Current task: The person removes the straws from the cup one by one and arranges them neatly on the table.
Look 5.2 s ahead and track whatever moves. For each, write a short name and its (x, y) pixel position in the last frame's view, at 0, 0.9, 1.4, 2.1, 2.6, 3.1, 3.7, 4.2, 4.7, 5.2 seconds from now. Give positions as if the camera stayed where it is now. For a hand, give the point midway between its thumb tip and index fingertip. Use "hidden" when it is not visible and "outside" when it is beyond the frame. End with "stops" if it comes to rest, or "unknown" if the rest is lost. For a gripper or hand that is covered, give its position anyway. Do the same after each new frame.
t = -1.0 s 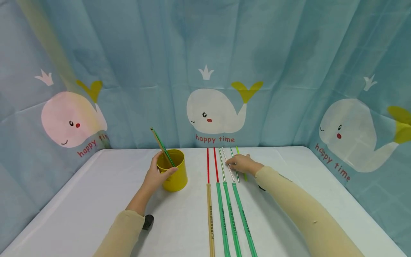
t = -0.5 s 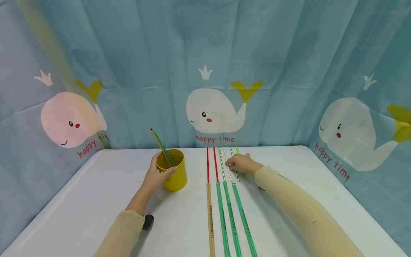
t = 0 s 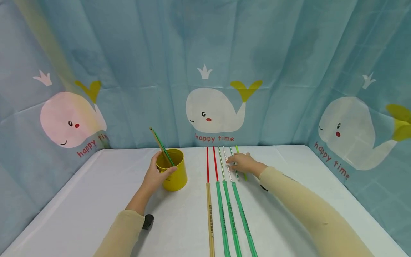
green paper-wrapped straw: (167, 155) (167, 155) (167, 155) (168, 152) (177, 149) (184, 145) (207, 132) (227, 148) (237, 157) (244, 177)
right hand: (224, 167) (200, 153) (169, 149) (162, 150) (170, 147) (176, 149) (200, 128) (223, 132) (230, 147) (236, 166)

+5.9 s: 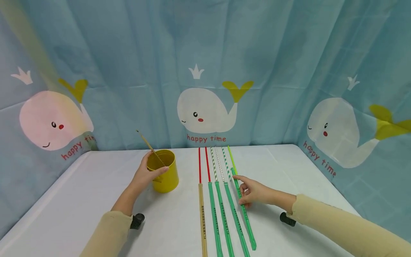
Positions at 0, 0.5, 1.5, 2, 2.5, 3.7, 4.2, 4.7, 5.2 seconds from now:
green paper-wrapped straw: (243, 206) (247, 219) (245, 220) (241, 224) stops
brown paper-wrapped straw: (155, 154) (155, 154) (155, 154) (155, 154) (155, 154) (160, 148) (173, 146) (196, 139) (220, 141)
right hand: (231, 190) (231, 204) (230, 201) (223, 189) (186, 158) (154, 154) (164, 149) (184, 139) (208, 139)

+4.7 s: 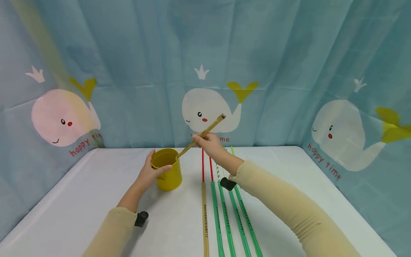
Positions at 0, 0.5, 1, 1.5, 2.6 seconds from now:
brown paper-wrapped straw: (200, 136) (225, 138) (238, 151) (248, 170) (253, 208)
right hand: (188, 138) (212, 139) (230, 154) (244, 154) (242, 197)

